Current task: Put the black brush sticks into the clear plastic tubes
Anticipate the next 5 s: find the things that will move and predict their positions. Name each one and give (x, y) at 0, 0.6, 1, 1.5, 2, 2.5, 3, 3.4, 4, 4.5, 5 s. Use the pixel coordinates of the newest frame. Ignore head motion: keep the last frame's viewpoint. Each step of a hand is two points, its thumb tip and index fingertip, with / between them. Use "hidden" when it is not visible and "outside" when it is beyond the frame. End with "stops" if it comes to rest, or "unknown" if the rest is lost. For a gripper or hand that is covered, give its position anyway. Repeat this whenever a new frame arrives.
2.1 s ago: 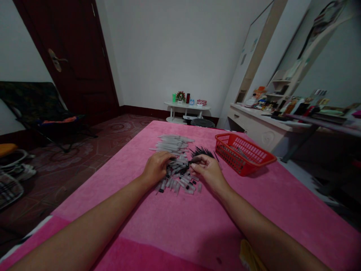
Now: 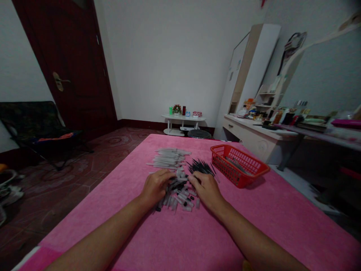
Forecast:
translucent pen barrel: (175, 177) (175, 178) (174, 178) (175, 178) (174, 178) (173, 177) (174, 179) (156, 163) (157, 165) (157, 165) (159, 167)
left hand: (169, 180)/(177, 177) (169, 180)/(177, 177) (169, 181)/(177, 177) (169, 180)/(177, 177) (168, 180)/(177, 177) (169, 179)/(176, 175) (168, 182)/(177, 178) (159, 166)/(159, 164) (167, 167)/(162, 164) stops
right hand: (190, 177)/(192, 185) (190, 177)/(192, 184) (189, 177)/(192, 184) (189, 179)/(190, 183) (189, 177)/(191, 188) (189, 178)/(189, 183) (189, 180)/(191, 187) (178, 203)/(174, 200) (177, 206)/(169, 205) (177, 208)/(173, 205) (186, 185)/(183, 183)

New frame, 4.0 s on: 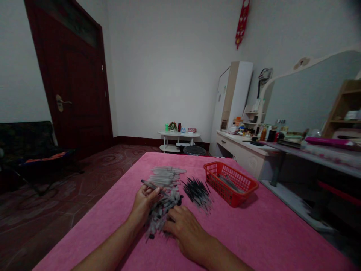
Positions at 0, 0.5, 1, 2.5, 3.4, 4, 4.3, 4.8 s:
translucent pen barrel: (151, 186) (151, 186) (153, 188) (159, 196) (163, 199) (207, 168) (228, 177) hidden
left hand: (161, 189)/(156, 185) (161, 188)/(156, 186) (162, 188)/(157, 186) (169, 196)/(163, 197) (170, 200)/(165, 200) (157, 189)/(160, 183) (154, 196)/(160, 194) (154, 196)/(160, 192)
right hand: (170, 231)/(162, 230) (170, 233)/(166, 229) (179, 207)/(177, 205) (180, 207)/(178, 205) (183, 211)/(180, 211) (216, 172)/(214, 169) (236, 176)/(237, 175) (212, 181)/(209, 180)

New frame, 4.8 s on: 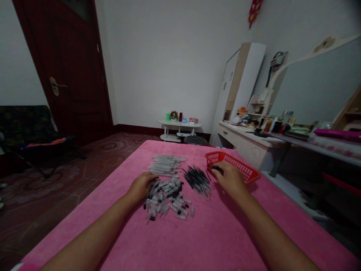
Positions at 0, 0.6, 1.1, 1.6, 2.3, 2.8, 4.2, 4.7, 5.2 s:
translucent pen barrel: hidden hidden (157, 176) (159, 176) (163, 179) (150, 169) (169, 185) (170, 187) (171, 188)
thin black refill stick: hidden hidden (190, 182) (185, 188) (180, 183) hidden hidden hidden hidden
left hand: (155, 182)/(161, 179) (153, 181)/(158, 182) (154, 179)/(160, 176) (156, 178)/(161, 176) (160, 182)/(167, 180) (149, 172)/(151, 169) (165, 187)/(171, 185) (165, 189)/(172, 186) (168, 190)/(172, 188)
right hand: (214, 170)/(211, 168) (203, 194)/(205, 193) (199, 188)/(194, 188) (196, 193)/(191, 193) (188, 183)/(187, 178) (187, 201)/(184, 200) (185, 192)/(183, 189) (186, 192)/(183, 189) (185, 190)/(184, 193)

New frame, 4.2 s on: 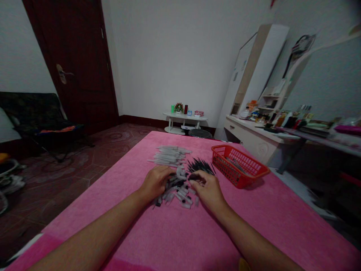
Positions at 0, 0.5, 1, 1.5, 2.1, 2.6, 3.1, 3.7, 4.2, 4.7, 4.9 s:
translucent pen barrel: (174, 175) (176, 176) (176, 178) (176, 177) (176, 177) (176, 177) (176, 178) (176, 179) (162, 161) (160, 158) (164, 161)
left hand: (171, 176)/(176, 175) (171, 178)/(177, 176) (173, 180)/(178, 177) (172, 180)/(177, 178) (172, 180)/(177, 178) (173, 180)/(178, 178) (173, 180)/(178, 178) (173, 180)/(178, 178) (166, 165)/(165, 162) (168, 163)/(165, 159) (172, 165)/(168, 162)
right hand: (191, 182)/(189, 179) (192, 182)/(189, 179) (191, 180)/(190, 183) (191, 180)/(191, 186) (191, 181)/(191, 187) (190, 182)/(190, 184) (190, 181)/(192, 189) (187, 180)/(191, 191) (190, 202)/(191, 198) (189, 190)/(190, 189) (188, 185)/(189, 184)

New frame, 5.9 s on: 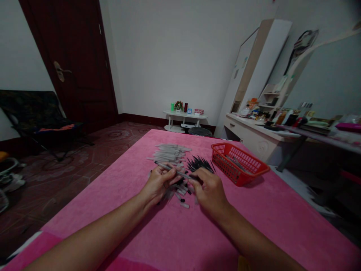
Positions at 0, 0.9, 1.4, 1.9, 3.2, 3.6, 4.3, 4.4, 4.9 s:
translucent pen barrel: (171, 172) (173, 173) (214, 148) (237, 159) hidden hidden hidden hidden hidden
thin black refill stick: hidden hidden hidden hidden hidden hidden hidden (202, 169) (186, 166)
left hand: (178, 170)/(172, 168) (180, 174)/(173, 171) (167, 161)/(169, 163) (163, 164)/(165, 165) (177, 162)/(179, 160) (159, 163)/(162, 158) (168, 166)/(171, 162) (169, 167)/(171, 164) (167, 164)/(172, 161)
right hand: (192, 179)/(189, 180) (190, 182)/(193, 184) (223, 154)/(224, 155) (246, 159)/(248, 159) (200, 175)/(197, 175) (203, 166)/(201, 165) (204, 172)/(204, 171) (204, 171)/(204, 170) (191, 169)/(189, 166)

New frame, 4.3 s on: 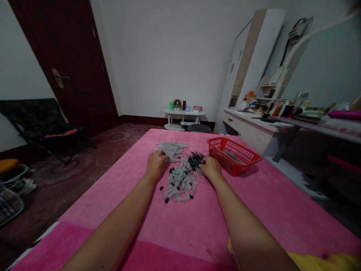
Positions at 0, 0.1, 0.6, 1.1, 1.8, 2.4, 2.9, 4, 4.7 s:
translucent pen barrel: (168, 158) (169, 159) (170, 157) (173, 159) (154, 152) (169, 154) (174, 157) stops
thin black refill stick: hidden (199, 163) (184, 161) (181, 162) hidden hidden hidden hidden hidden
left hand: (167, 162)/(169, 158) (168, 162)/(170, 159) (166, 160)/(170, 156) (174, 164)/(179, 161) (156, 152)/(157, 148) (168, 157)/(172, 153) (174, 162)/(179, 158) stops
right hand: (200, 165)/(201, 164) (201, 164)/(201, 163) (188, 162)/(186, 160) (186, 163)/(184, 161) (160, 185)/(157, 183) (182, 155)/(180, 156) (183, 161)/(181, 158) (182, 160)/(180, 163) (181, 160)/(181, 162)

